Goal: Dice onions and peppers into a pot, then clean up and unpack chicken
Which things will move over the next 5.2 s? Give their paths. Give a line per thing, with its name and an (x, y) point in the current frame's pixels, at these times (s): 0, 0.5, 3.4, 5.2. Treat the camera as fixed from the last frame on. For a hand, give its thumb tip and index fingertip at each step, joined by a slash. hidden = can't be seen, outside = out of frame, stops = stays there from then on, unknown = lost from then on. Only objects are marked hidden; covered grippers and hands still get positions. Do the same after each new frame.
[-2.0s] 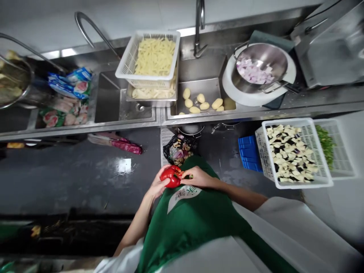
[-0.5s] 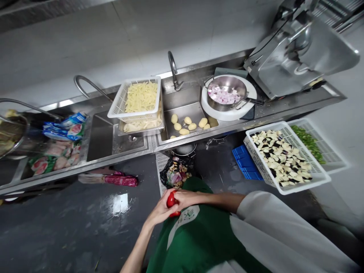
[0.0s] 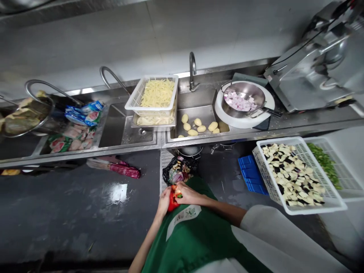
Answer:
red bell pepper: (173, 198) (163, 190) (193, 90) (195, 88)
green pepper stem and core: (179, 194) (174, 171) hidden hidden
left hand: (170, 187)/(172, 191) (158, 185)/(157, 184) (189, 92)/(197, 92) unknown
right hand: (176, 201)/(175, 195) (171, 175)/(173, 173) (194, 83)/(192, 87) (194, 88)/(192, 85)

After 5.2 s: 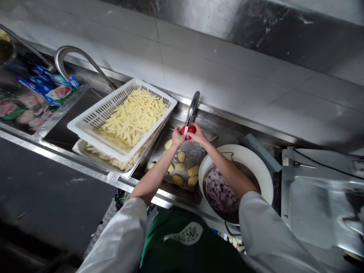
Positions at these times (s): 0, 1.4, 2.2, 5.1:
red bell pepper: (188, 132) (183, 142) (182, 138) (225, 182)

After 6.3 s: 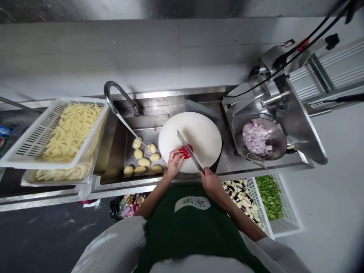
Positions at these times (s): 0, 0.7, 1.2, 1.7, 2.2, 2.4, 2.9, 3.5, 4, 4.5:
red bell pepper: (186, 151) (176, 155) (178, 157) (175, 152) (175, 149) (175, 145) (183, 144) (183, 144) (183, 142) (183, 141)
steel cleaver with black handle: (190, 151) (189, 148) (195, 146) (193, 146) (195, 146) (195, 146) (195, 146) (193, 145) (196, 146) (191, 146)
left hand: (183, 157)/(184, 155) (172, 159)/(175, 156) (174, 154)/(175, 153) (170, 151)/(171, 151) (171, 152)/(171, 151) (173, 148)/(170, 150) (153, 157)/(151, 160) (139, 194)/(138, 196) (181, 141)/(177, 141) (180, 140)/(178, 139)
right hand: (201, 173)/(202, 174) (199, 162)/(201, 164) (205, 161)/(206, 162) (204, 162)/(204, 163) (204, 162)/(204, 163) (204, 162)/(204, 162) (203, 162)/(202, 160) (201, 159)/(201, 158) (205, 162)/(204, 161) (203, 163)/(201, 158)

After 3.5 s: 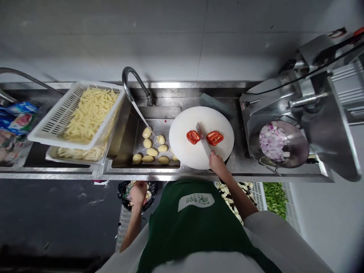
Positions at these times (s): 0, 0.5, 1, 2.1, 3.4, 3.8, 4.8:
steel cleaver with black handle: (204, 142) (207, 143) (202, 142) (197, 139) (189, 145) (199, 152) (203, 145)
left hand: (147, 182)/(146, 183) (192, 136)/(189, 135) (192, 135)/(189, 133) (185, 140)/(182, 139) (155, 124)/(154, 126) (150, 90)/(151, 96) (197, 149)/(192, 134)
right hand: (211, 157)/(211, 156) (215, 160)/(214, 159) (213, 161)/(211, 156) (206, 159)/(206, 154) (199, 165)/(198, 160) (208, 170)/(208, 171) (209, 163)/(209, 163)

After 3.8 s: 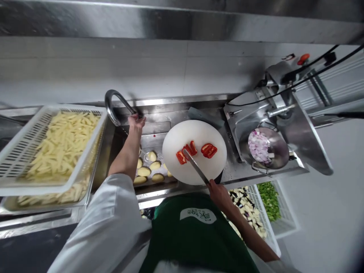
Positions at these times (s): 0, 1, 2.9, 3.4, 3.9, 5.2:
red bell pepper: (185, 153) (188, 156) (188, 156) (186, 156) (186, 156) (182, 161)
steel cleaver with black handle: (196, 167) (199, 159) (182, 149) (179, 162) (184, 175) (180, 154)
left hand: (137, 109)/(138, 115) (193, 164)/(186, 149) (180, 156)/(178, 148) (156, 149)/(154, 141) unknown
right hand: (209, 185)/(208, 186) (208, 178)/(207, 176) (186, 169)/(189, 162) (195, 178)/(193, 175) (194, 185)/(192, 179) (194, 176)/(192, 168)

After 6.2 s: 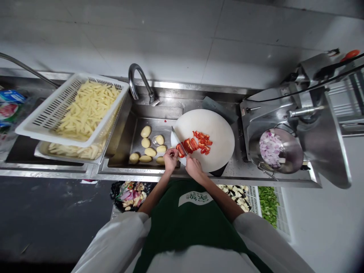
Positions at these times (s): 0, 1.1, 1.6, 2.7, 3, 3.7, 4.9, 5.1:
red bell pepper: (185, 147) (188, 148) (192, 147) (197, 145) (197, 144) (199, 143) (207, 144) (210, 142)
steel cleaver with black handle: (180, 143) (220, 149) (203, 144) (195, 142) (194, 140) (187, 137) (223, 154) (215, 151)
left hand: (177, 150)/(177, 151) (186, 158)/(189, 141) (186, 147)/(184, 138) (189, 148)/(186, 138) (187, 148)/(184, 138) (184, 146)/(182, 137) (203, 156)/(209, 138) (212, 155)/(213, 140)
right hand: (189, 164)/(188, 156) (222, 167)/(220, 169) (207, 164)/(207, 164) (201, 163)/(200, 159) (199, 161)/(198, 158) (190, 156)/(190, 154) (220, 167)/(224, 171) (210, 163)/(211, 165)

